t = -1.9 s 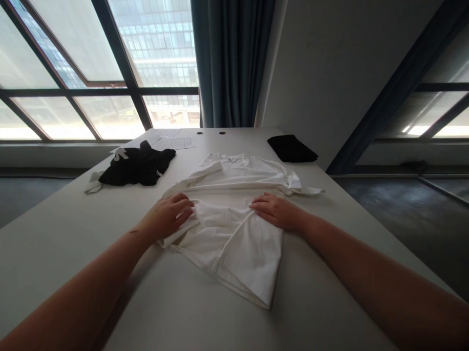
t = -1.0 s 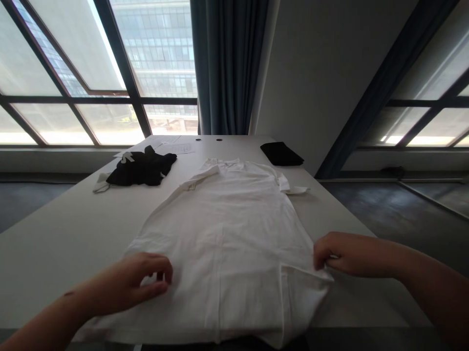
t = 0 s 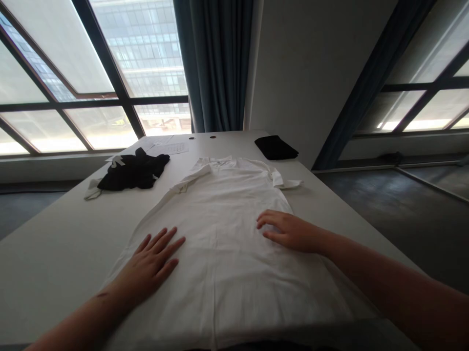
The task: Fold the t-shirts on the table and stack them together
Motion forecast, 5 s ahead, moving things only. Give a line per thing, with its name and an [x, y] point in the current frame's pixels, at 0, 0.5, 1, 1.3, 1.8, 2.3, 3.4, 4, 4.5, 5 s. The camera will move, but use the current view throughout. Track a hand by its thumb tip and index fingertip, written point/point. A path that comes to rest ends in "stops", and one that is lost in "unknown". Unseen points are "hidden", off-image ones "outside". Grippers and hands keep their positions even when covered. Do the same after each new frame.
white t-shirt: [224, 229] [225, 222] [231, 210] [227, 209] [233, 213] [239, 221] [250, 222] [248, 221] [244, 221] [238, 220]
left hand: [174, 260]/[184, 240] [176, 257]/[182, 241] [209, 183]/[204, 177] [178, 172]/[172, 168] [207, 181]/[205, 174] [222, 212]/[225, 206] [232, 172]/[227, 167] [228, 171]/[227, 167] [206, 172]/[203, 167] unknown
right hand: [261, 234]/[256, 231] [261, 173]/[265, 171] [258, 172]/[260, 168] [258, 171]/[261, 167] [256, 174]/[257, 168] [265, 175]/[266, 168] [275, 174]/[278, 169] [276, 173]/[280, 168] [283, 172]/[288, 168] [283, 172]/[289, 167]

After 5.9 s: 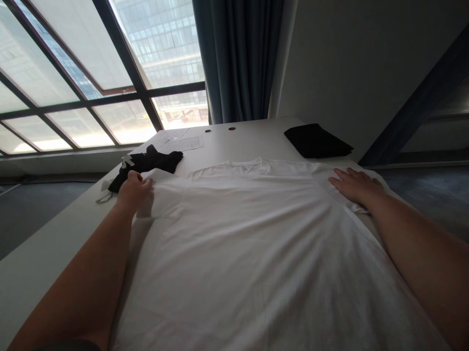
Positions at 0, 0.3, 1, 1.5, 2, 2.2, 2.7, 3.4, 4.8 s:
left hand: [150, 181]/[143, 178] [183, 187]/[180, 182] [188, 188]/[188, 181] stops
right hand: [329, 175]/[337, 169] [328, 175]/[337, 169] [304, 180]/[303, 171] [321, 174]/[327, 166] [360, 183]/[377, 178] [373, 186]/[390, 187] [388, 177]/[387, 179] [371, 179]/[367, 173] [292, 198]/[286, 185]

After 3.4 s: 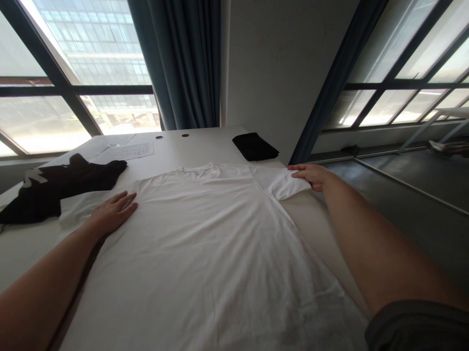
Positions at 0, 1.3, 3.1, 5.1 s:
white t-shirt: [202, 237] [206, 238] [195, 240] [204, 226]
left hand: [134, 202]/[132, 194] [135, 202]/[134, 194] [82, 185]/[85, 184] unknown
right hand: [288, 175]/[286, 170] [237, 197]/[234, 186] [221, 188]/[220, 178] [213, 170]/[212, 163]

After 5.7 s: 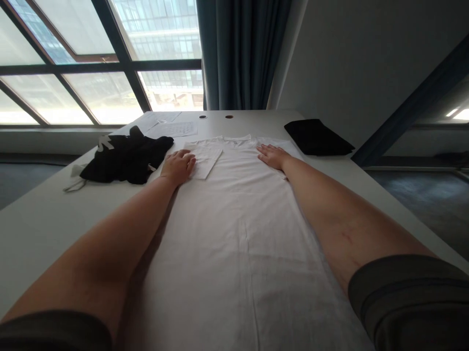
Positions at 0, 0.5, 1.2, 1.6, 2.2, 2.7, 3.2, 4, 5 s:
white t-shirt: [238, 214] [238, 214] [221, 233] [216, 230] [248, 228] [251, 224] [263, 233] [281, 234] [256, 240]
left hand: [193, 162]/[194, 158] [146, 233]/[147, 213] [138, 266]/[150, 244] [96, 325]/[114, 312] outside outside/[255, 301] outside/[260, 342] outside outside
right hand: [257, 156]/[256, 148] [256, 155]/[257, 149] [172, 163]/[179, 157] [178, 156]/[182, 152] [230, 146]/[230, 148] [233, 161]/[237, 155] [265, 159]/[263, 155] [306, 158]/[297, 160] [270, 133]/[255, 137]

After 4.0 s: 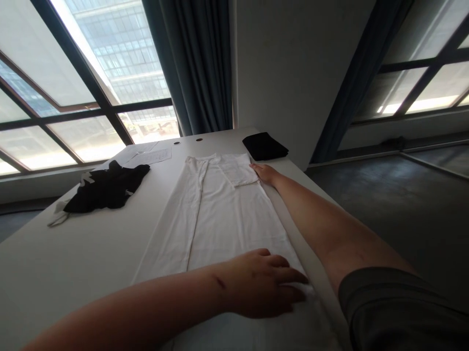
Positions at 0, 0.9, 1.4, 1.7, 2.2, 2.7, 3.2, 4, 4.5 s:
white t-shirt: [224, 222] [197, 227] [190, 230] [193, 232] [193, 214] [193, 214] [200, 211] [210, 212] [212, 216]
left hand: [293, 314]/[300, 301] [200, 299]/[201, 317] outside/[183, 343] outside [179, 268]/[190, 242] [179, 273]/[190, 244] stops
right hand: [251, 164]/[249, 166] [216, 151]/[210, 155] [201, 178]/[201, 172] [201, 179]/[202, 172] [200, 168]/[203, 162] unknown

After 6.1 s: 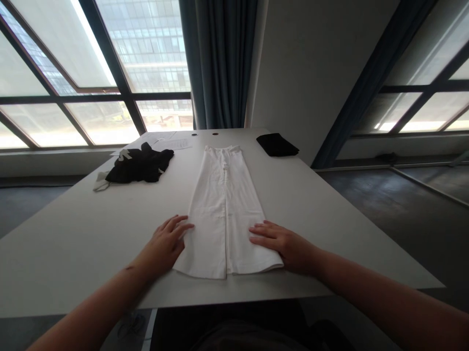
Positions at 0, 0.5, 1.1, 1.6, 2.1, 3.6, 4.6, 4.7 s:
white t-shirt: [226, 203] [227, 209] [230, 212] [229, 207] [229, 206] [228, 231] [226, 220] [226, 219]
left hand: [179, 242]/[193, 230] [182, 265]/[200, 259] [189, 222]/[180, 234] [198, 211]/[193, 212] [200, 208]/[199, 204] [209, 177]/[203, 171] [203, 158]/[201, 157] [203, 157]/[202, 156]
right hand: [264, 256]/[248, 242] [276, 278]/[253, 261] [274, 215]/[270, 228] [260, 205]/[259, 206] [260, 203]/[261, 202] [231, 173]/[233, 167] [239, 155]/[240, 155] [239, 154]/[241, 154]

